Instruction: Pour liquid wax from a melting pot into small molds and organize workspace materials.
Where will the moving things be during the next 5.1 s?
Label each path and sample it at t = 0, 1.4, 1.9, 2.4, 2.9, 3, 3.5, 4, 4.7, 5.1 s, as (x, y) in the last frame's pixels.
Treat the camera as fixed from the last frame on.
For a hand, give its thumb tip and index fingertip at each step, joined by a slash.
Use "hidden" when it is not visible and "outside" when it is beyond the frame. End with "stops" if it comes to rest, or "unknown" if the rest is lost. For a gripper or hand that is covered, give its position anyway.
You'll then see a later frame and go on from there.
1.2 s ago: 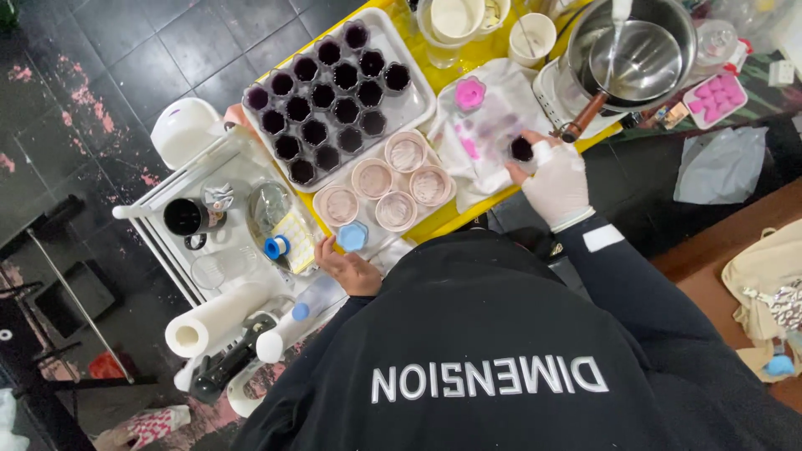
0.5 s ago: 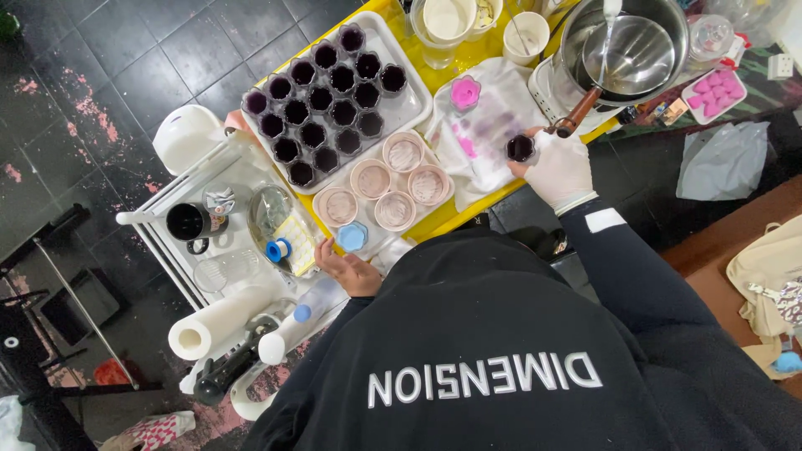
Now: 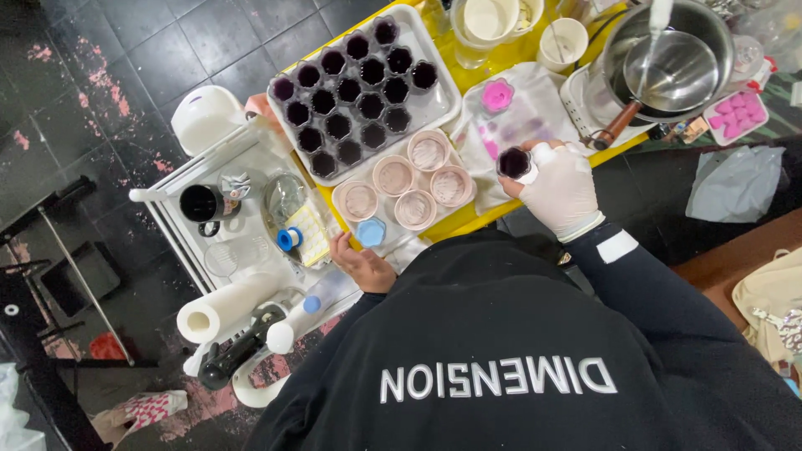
small clear mold of dark purple wax: (514, 163) (427, 98) (425, 99) (422, 99) (422, 100) (424, 100) (416, 127) stops
crumpled white tissue: (406, 253) (406, 253) (406, 253) (406, 253) (406, 253) (406, 253) (406, 253) (406, 253) (396, 275) (501, 250)
left hand: (364, 249)/(349, 234) (370, 246)/(350, 232) (371, 244)/(350, 232) (373, 244)/(352, 232) (373, 244)/(352, 233) (373, 244)/(352, 233) (377, 248)/(355, 236) (366, 258)/(342, 242) (390, 279)/(378, 277) (484, 257)/(473, 244)
right hand: (503, 182)/(522, 154) (429, 120)/(439, 86) (424, 122)/(439, 89) (416, 126)/(440, 88) (429, 125)/(445, 91) (431, 124)/(447, 90) (497, 126)/(506, 113) (519, 201)/(523, 196) (525, 212)/(519, 205) (494, 245)/(488, 242)

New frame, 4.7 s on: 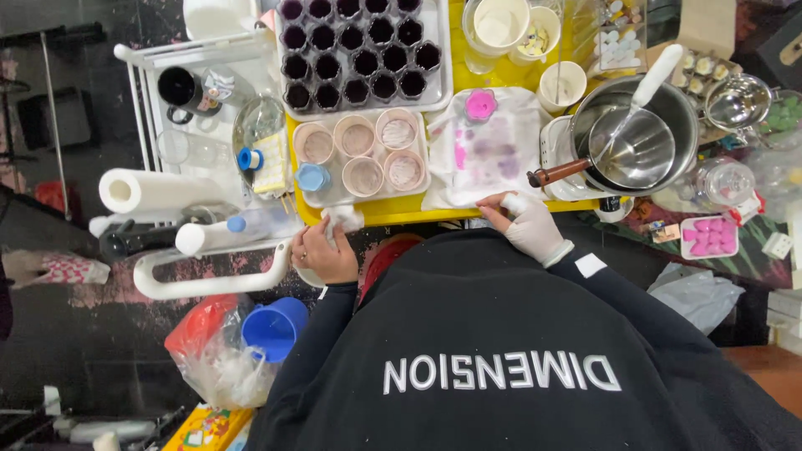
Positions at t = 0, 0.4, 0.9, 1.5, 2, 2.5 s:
crumpled white tissue: (342, 219) (443, 230) (450, 226) (403, 208) (384, 202) (379, 203)
small clear mold of pink wax: (481, 105) (481, 105) (481, 105) (481, 105) (477, 102) (466, 98)
left hand: (338, 226)/(328, 218) (429, 236)/(424, 219) (449, 234)/(438, 226) (397, 225)/(404, 218) (372, 226)/(383, 208) (364, 226)/(366, 210)
right hand: (484, 213)/(482, 205) (443, 231)/(440, 226) (456, 218)/(454, 219) (478, 144)/(511, 109) (468, 122)/(504, 86) (468, 117)/(500, 85)

